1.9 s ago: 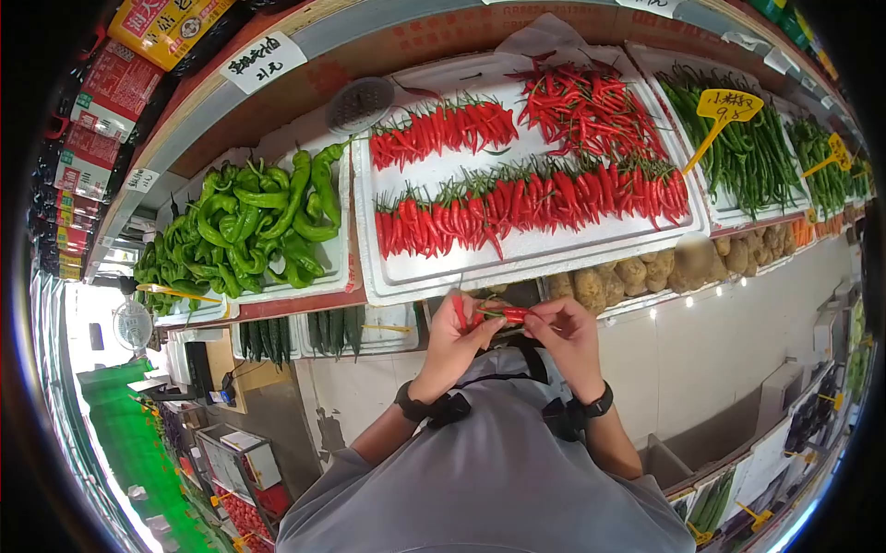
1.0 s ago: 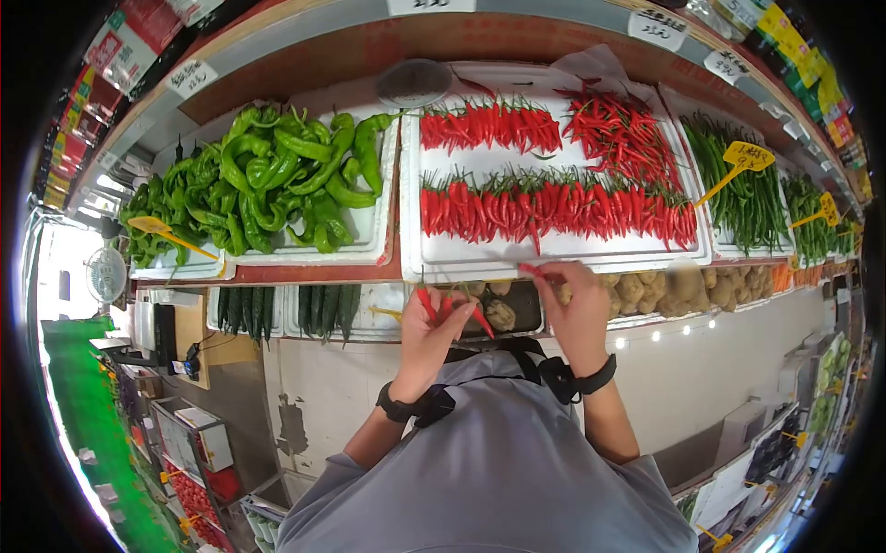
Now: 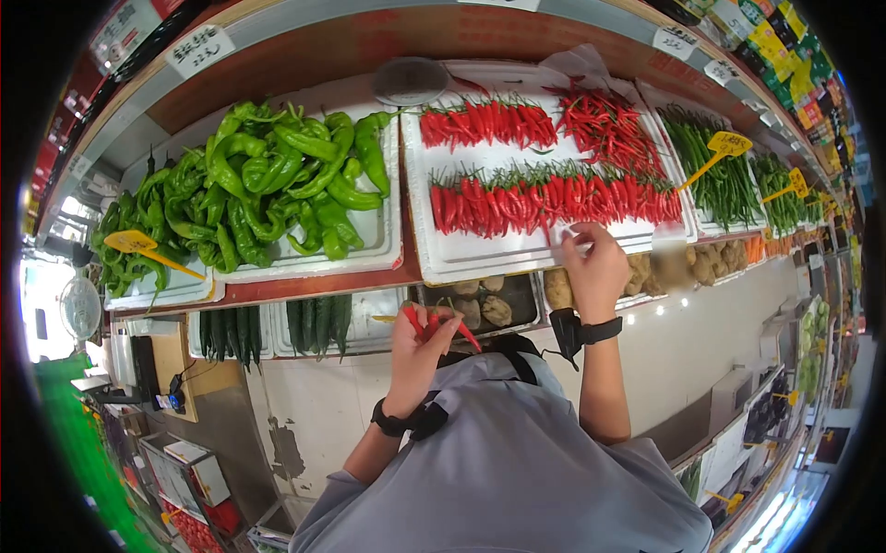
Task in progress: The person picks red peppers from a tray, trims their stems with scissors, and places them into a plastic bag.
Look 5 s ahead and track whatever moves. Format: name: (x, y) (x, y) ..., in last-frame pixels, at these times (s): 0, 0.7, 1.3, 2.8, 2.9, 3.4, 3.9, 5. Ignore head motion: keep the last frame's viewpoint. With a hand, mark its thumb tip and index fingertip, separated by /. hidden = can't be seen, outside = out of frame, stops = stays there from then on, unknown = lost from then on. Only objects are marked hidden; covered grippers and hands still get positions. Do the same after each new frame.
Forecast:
small bunch of red chili peppers: (424, 325) (444, 314) (443, 313) (498, 291) (494, 294) (485, 293) (442, 290) (475, 256)
single red chili pepper: hidden hidden hidden (569, 280) (569, 274) (557, 264) (476, 108) hidden
left hand: (453, 321)/(425, 324) (471, 313)/(444, 313) (471, 312)/(446, 314) (515, 290)/(510, 288) (515, 291)/(506, 290) (509, 287)/(496, 290) (466, 292)/(453, 290) (493, 268)/(483, 266)
right hand: (567, 236)/(577, 235) (553, 235)/(561, 234) (535, 205)/(542, 206) (567, 292)/(566, 264) (565, 287)/(564, 261) (560, 276)/(554, 251) (477, 116)/(483, 106) (510, 262)/(504, 240)

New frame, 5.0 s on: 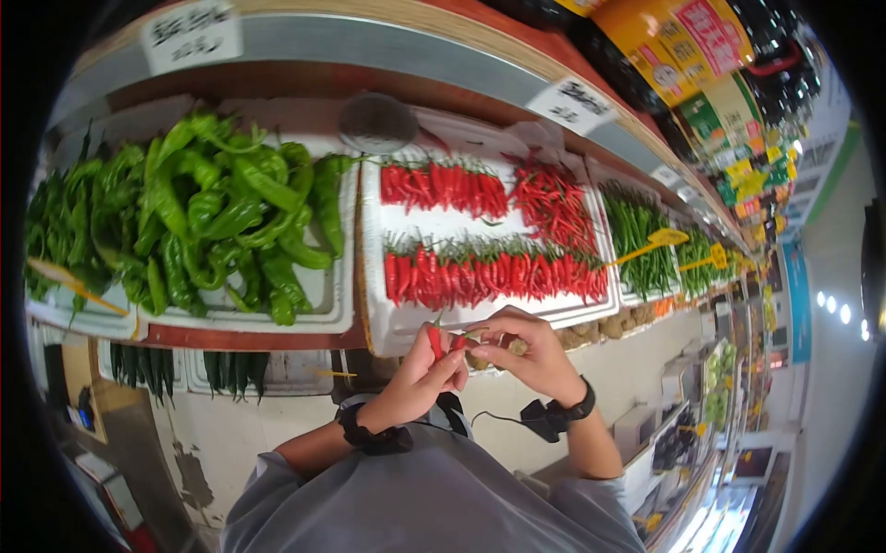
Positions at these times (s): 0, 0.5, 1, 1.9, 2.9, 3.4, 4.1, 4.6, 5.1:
small bunch of red chili peppers: (439, 341) (479, 357) (495, 345) (520, 348) (406, 345) (373, 302) (396, 266) (410, 263) hidden
left hand: (457, 354)/(446, 351) (486, 369)/(480, 369) (505, 356)/(496, 347) (523, 352)/(522, 350) (417, 350)/(405, 348) (384, 311)/(370, 300) (401, 266)/(389, 260) (418, 263)/(405, 256) (469, 314)/(471, 305)
right hand: (478, 353)/(472, 331) (506, 354)/(501, 346) (515, 340)/(511, 325) (538, 338)/(531, 332) (483, 290)/(485, 279) (407, 257)/(419, 236) (495, 280)/(500, 265) (540, 307)/(544, 296) (750, 425)/(797, 384)

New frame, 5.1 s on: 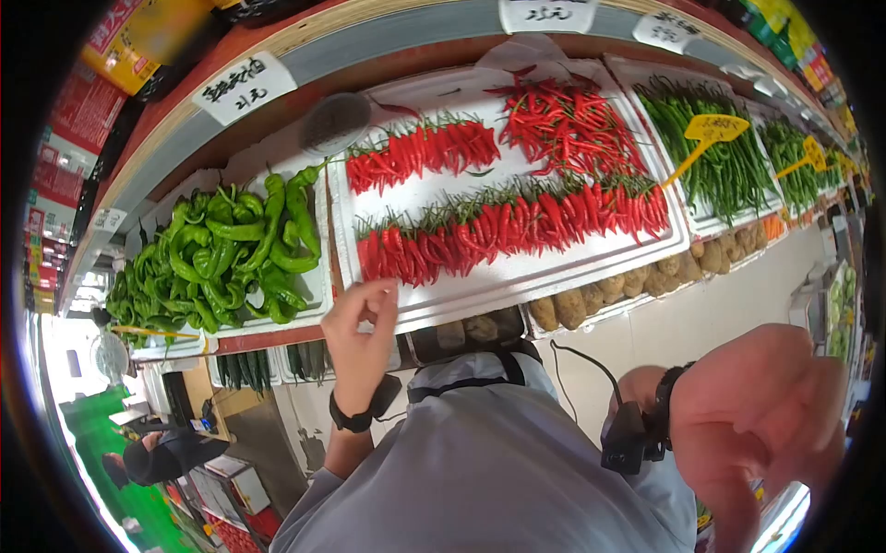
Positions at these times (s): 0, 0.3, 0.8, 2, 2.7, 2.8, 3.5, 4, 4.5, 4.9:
handful of red chili peppers: hidden hidden hidden hidden (592, 65) (587, 62) (516, 272) (528, 292) (533, 312) (523, 320)
left hand: (391, 295)/(391, 286) (441, 323)/(442, 315) (425, 338)/(423, 330) (410, 354)/(409, 349) (439, 345)/(440, 338) (445, 340)/(451, 331) (524, 307)/(533, 271) (534, 318)/(537, 303) (536, 329)/(535, 315) (532, 337)/(524, 330)

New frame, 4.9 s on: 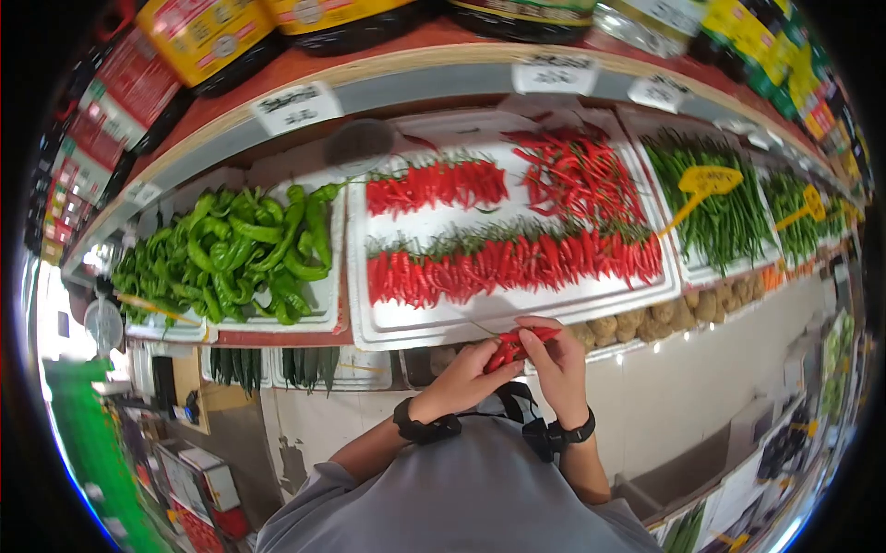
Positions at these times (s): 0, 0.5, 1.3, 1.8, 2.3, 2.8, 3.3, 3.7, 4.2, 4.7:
handful of red chili peppers: (512, 347) (464, 349) (532, 339) (491, 313) (455, 330) (389, 343) (380, 344) stops
single red chili pepper: hidden (535, 313) (588, 336) (590, 341) (564, 234) (513, 153) hidden hidden hidden hidden
left hand: (519, 364)/(513, 357) (480, 353)/(482, 357) (554, 328)/(554, 318) (500, 303)/(498, 300) (482, 325)/(484, 322) (410, 338)/(413, 335) (401, 336)/(405, 334) (408, 336)/(410, 332) (405, 341)/(409, 337) (405, 343)/(409, 338)
right hand: (526, 336)/(520, 322) (532, 315)/(532, 302) (579, 334)/(578, 324) (569, 340)/(583, 319) (565, 249)/(564, 222) (504, 167)/(514, 154) (509, 152)/(522, 145) (512, 185)/(533, 155) (519, 176)/(542, 151) (552, 171)/(561, 157)

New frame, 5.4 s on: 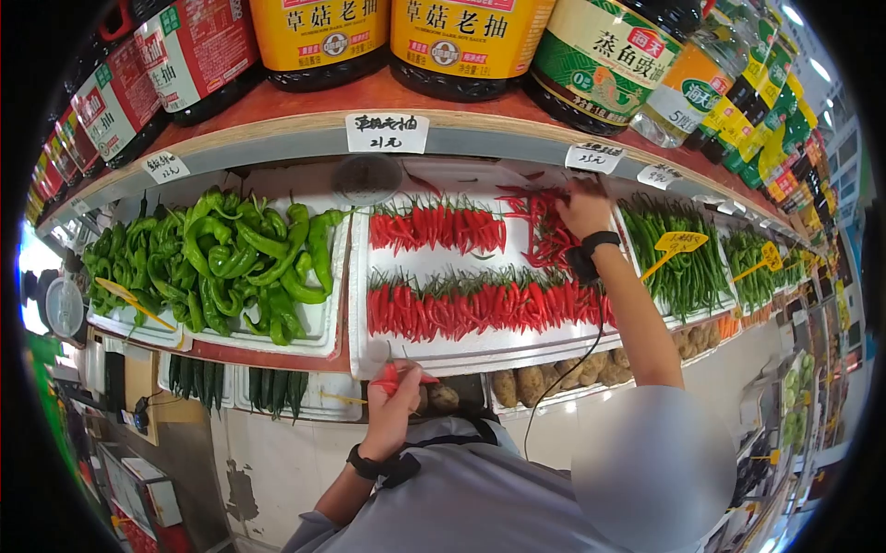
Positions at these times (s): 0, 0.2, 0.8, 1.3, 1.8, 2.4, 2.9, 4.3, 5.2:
handful of red chili peppers: (392, 377) (391, 379) (388, 378) (389, 374) (380, 374) (391, 372) (385, 377) (395, 371) (479, 351)
left hand: (415, 372)/(417, 370) (414, 371)/(415, 370) (411, 372)/(413, 368) (411, 368)/(414, 363) (400, 366)/(405, 363) (413, 366)/(415, 361) (405, 368)/(407, 366) (419, 364)/(420, 364) (501, 351)/(500, 349)
right hand: (556, 205)/(565, 188) (521, 219)/(522, 204) (515, 227)/(525, 224) (521, 205)/(521, 191) (516, 213)/(521, 198) (519, 218)/(519, 216) (510, 227)/(509, 208) (509, 217)/(514, 218) (510, 377)/(519, 359)

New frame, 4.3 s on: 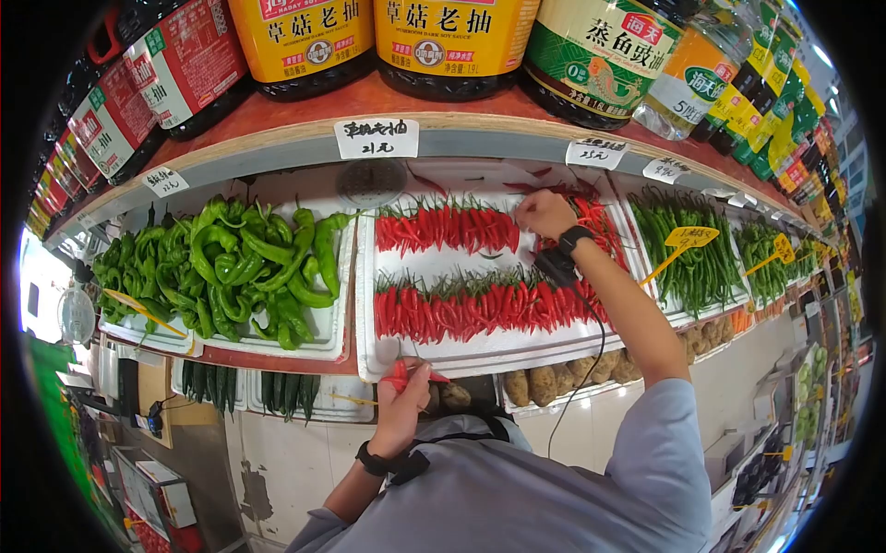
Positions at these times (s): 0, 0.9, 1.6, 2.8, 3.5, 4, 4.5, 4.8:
handful of red chili peppers: (401, 375) (485, 354) (423, 375) (452, 380) (459, 381) (466, 378) (472, 376) (474, 375)
left hand: (425, 367)/(426, 367) (507, 353)/(506, 351) (443, 376)/(443, 379) (468, 386)/(463, 386) (475, 385)/(473, 386) (482, 384)/(480, 385) (486, 383)/(485, 383) (489, 384)/(488, 384)
right hand: (516, 215)/(521, 216) (516, 379)/(525, 361) (541, 246)/(539, 238) (555, 247)/(550, 239) (542, 257)/(538, 245) (566, 248)/(563, 244) (581, 228)/(576, 224) (595, 220)/(589, 213)

